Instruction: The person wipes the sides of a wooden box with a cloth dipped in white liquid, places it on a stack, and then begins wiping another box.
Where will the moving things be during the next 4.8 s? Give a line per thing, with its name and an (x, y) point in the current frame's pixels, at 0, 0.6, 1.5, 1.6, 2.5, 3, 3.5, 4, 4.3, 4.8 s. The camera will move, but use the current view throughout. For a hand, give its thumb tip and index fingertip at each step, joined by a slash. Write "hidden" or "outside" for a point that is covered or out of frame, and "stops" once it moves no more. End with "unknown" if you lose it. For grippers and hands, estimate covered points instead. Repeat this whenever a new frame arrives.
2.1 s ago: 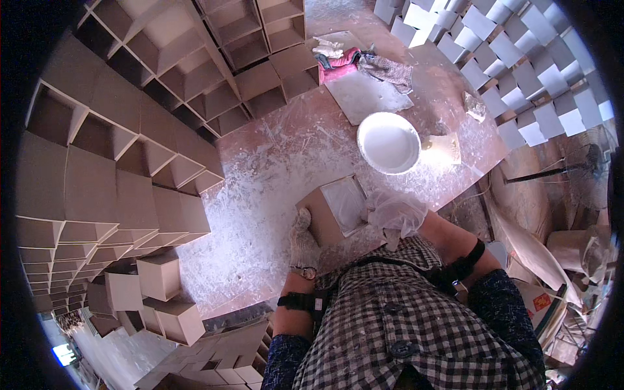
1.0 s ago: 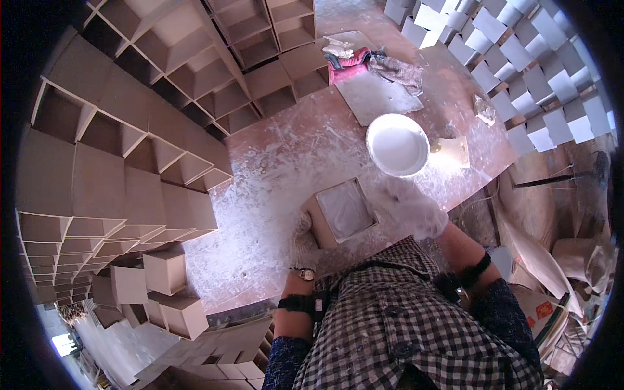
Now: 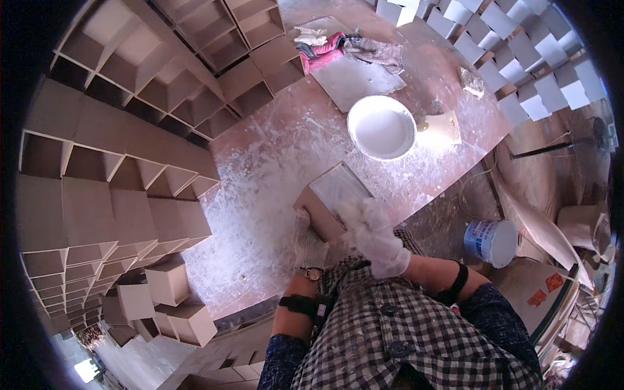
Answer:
square wooden box: (331, 200) (334, 197) (327, 211) (338, 203) (336, 205) (332, 204) (329, 216) (330, 205) (335, 202) (336, 199)
off-white wiping cloth: (355, 218) (387, 198) (337, 183) (357, 169) (363, 177) (341, 230) (315, 202) (358, 193) (344, 227) (344, 228)
left hand: (300, 214)/(311, 202) (300, 208)/(308, 201) (303, 214)/(320, 199) (308, 208)/(321, 196) (303, 212)/(318, 199) (301, 211)/(319, 198) (304, 210)/(320, 199) (304, 207)/(317, 200) (305, 207)/(321, 196) (306, 204)/(322, 195)
right hand: (350, 219)/(346, 209) (388, 188)/(387, 189) (326, 189)/(318, 182) (353, 171)/(346, 161) (344, 192)/(344, 192) (345, 234)/(336, 230) (322, 204)/(315, 201) (345, 217)/(342, 200) (350, 234)/(346, 219) (350, 237)/(342, 228)

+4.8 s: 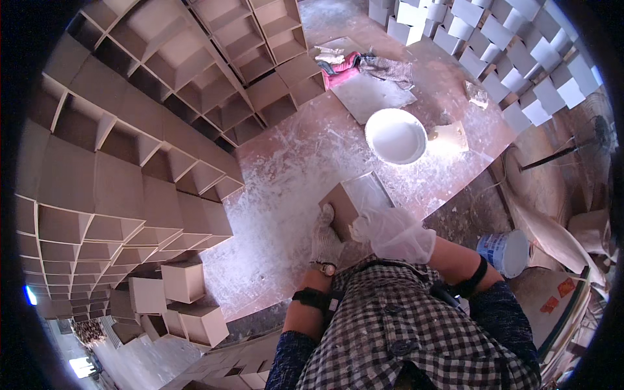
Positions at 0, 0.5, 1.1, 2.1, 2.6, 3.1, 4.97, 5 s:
square wooden box: (354, 202) (353, 202) (349, 210) (336, 189) (338, 187) (335, 186) (327, 190) (329, 189)
off-white wiping cloth: (362, 228) (360, 230) (390, 179) (416, 165) (422, 157) (404, 158) (382, 161) (379, 159)
left hand: (326, 206)/(341, 200) (318, 211)/(334, 205) (315, 214)/(325, 207) (326, 193)/(318, 190) (368, 202)/(352, 206) (361, 210)/(358, 202) (362, 207)/(344, 196) (361, 209)/(343, 196)
right hand: (367, 237)/(360, 229) (374, 229)/(364, 223) (385, 171)/(387, 177) (419, 175)/(416, 170) (426, 152)/(421, 154) (409, 153)/(396, 145) (378, 151)/(372, 150) (375, 150)/(368, 148)

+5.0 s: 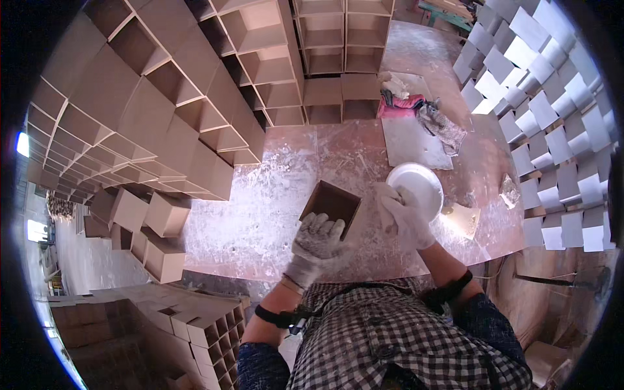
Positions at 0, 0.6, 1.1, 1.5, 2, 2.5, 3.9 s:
off-white wiping cloth: (388, 207) (376, 240) (350, 246) (345, 233) (404, 222) (381, 206) (398, 230)
left hand: (348, 241)/(339, 221) (326, 240)/(328, 228) (326, 240)/(331, 226) (326, 240)/(331, 226) (363, 225)/(354, 225) (326, 247)/(328, 231) (340, 233)/(344, 222)
right hand: (388, 197)/(384, 191) (358, 215)/(358, 217) (342, 238)/(343, 238) (346, 234)/(345, 228) (411, 217)/(400, 208) (380, 203)/(375, 194) (387, 230)/(387, 232)

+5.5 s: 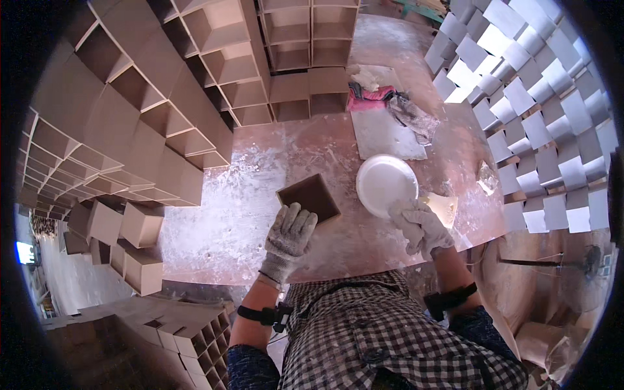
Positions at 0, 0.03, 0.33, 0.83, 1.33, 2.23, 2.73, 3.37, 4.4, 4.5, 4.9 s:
square wooden box: (309, 201) (309, 202) (310, 203) (309, 203) (308, 204) (315, 202) (314, 202) (313, 203) (299, 225) (316, 225) (320, 222)
off-white wiping cloth: (406, 220) (402, 220) (355, 197) (365, 228) (333, 187) (342, 218) (341, 216) (342, 238) (384, 225) (388, 224) (338, 232)
left hand: (309, 234)/(309, 218) (309, 234)/(309, 218) (306, 233)/(307, 221) (305, 236)/(308, 223) (306, 235)/(307, 223) (305, 232)/(305, 213) (303, 231)/(304, 214) (300, 233)/(303, 212) (277, 247)/(283, 236) (296, 246)/(302, 237) (311, 240)/(317, 230)
right hand: (401, 212)/(392, 209) (401, 207)/(392, 204) (349, 204)/(343, 194) (358, 231)/(351, 219) (332, 196)/(317, 189) (342, 223)/(335, 208) (342, 219)/(336, 207) (342, 244)/(334, 228) (398, 211)/(380, 202) (392, 210)/(376, 201) (340, 236)/(331, 228)

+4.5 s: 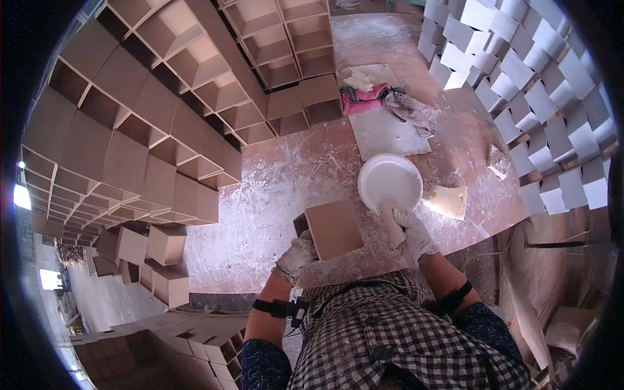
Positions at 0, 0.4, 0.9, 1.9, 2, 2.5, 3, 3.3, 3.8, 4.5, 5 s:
off-white wiping cloth: (392, 223) (343, 236) (345, 222) (346, 207) (345, 198) (347, 241) (338, 244) (341, 253) (343, 255) (360, 215) (341, 236)
left hand: (310, 252)/(316, 243) (325, 245)/(330, 235) (324, 249)/(328, 242) (323, 249)/(327, 243) (323, 249)/(325, 243) (337, 244)/(340, 237) (341, 260)/(337, 252) (343, 253)/(342, 239) (341, 252)/(340, 240) (334, 257)/(335, 246) (331, 251)/(333, 242)
right hand: (392, 209)/(380, 201) (345, 239)/(336, 233) (354, 231)/(345, 225) (348, 219)/(339, 214) (344, 208)/(338, 201) (343, 238)/(340, 229) (337, 246)/(331, 233) (340, 254)/(333, 242) (342, 252)/(335, 245) (358, 221)/(354, 218) (347, 243)/(340, 238)

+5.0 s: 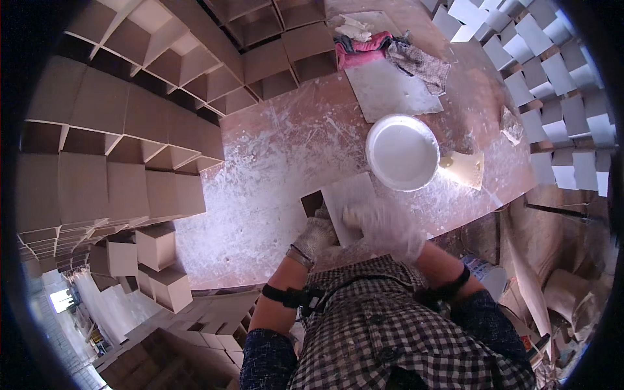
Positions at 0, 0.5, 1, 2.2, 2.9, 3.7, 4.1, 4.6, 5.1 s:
off-white wiping cloth: (355, 215) (364, 168) (375, 258) (339, 246) (371, 241) (359, 204) (357, 194) (374, 176) (353, 184)
left hand: (340, 227)/(341, 215) (346, 229)/(349, 212) (337, 225)/(341, 214) (339, 215)/(344, 203) (333, 221)/(339, 208) (330, 197)/(334, 193) (335, 204)/(336, 197) (344, 204)/(344, 198) (339, 196)/(343, 192)
right hand: (362, 223)/(354, 218) (365, 177)/(356, 160) (382, 256)/(372, 246) (354, 254)/(338, 248) (379, 247)/(369, 235) (373, 212)/(361, 197) (368, 202)/(361, 188) (367, 183)/(361, 176) (356, 195)/(349, 186)

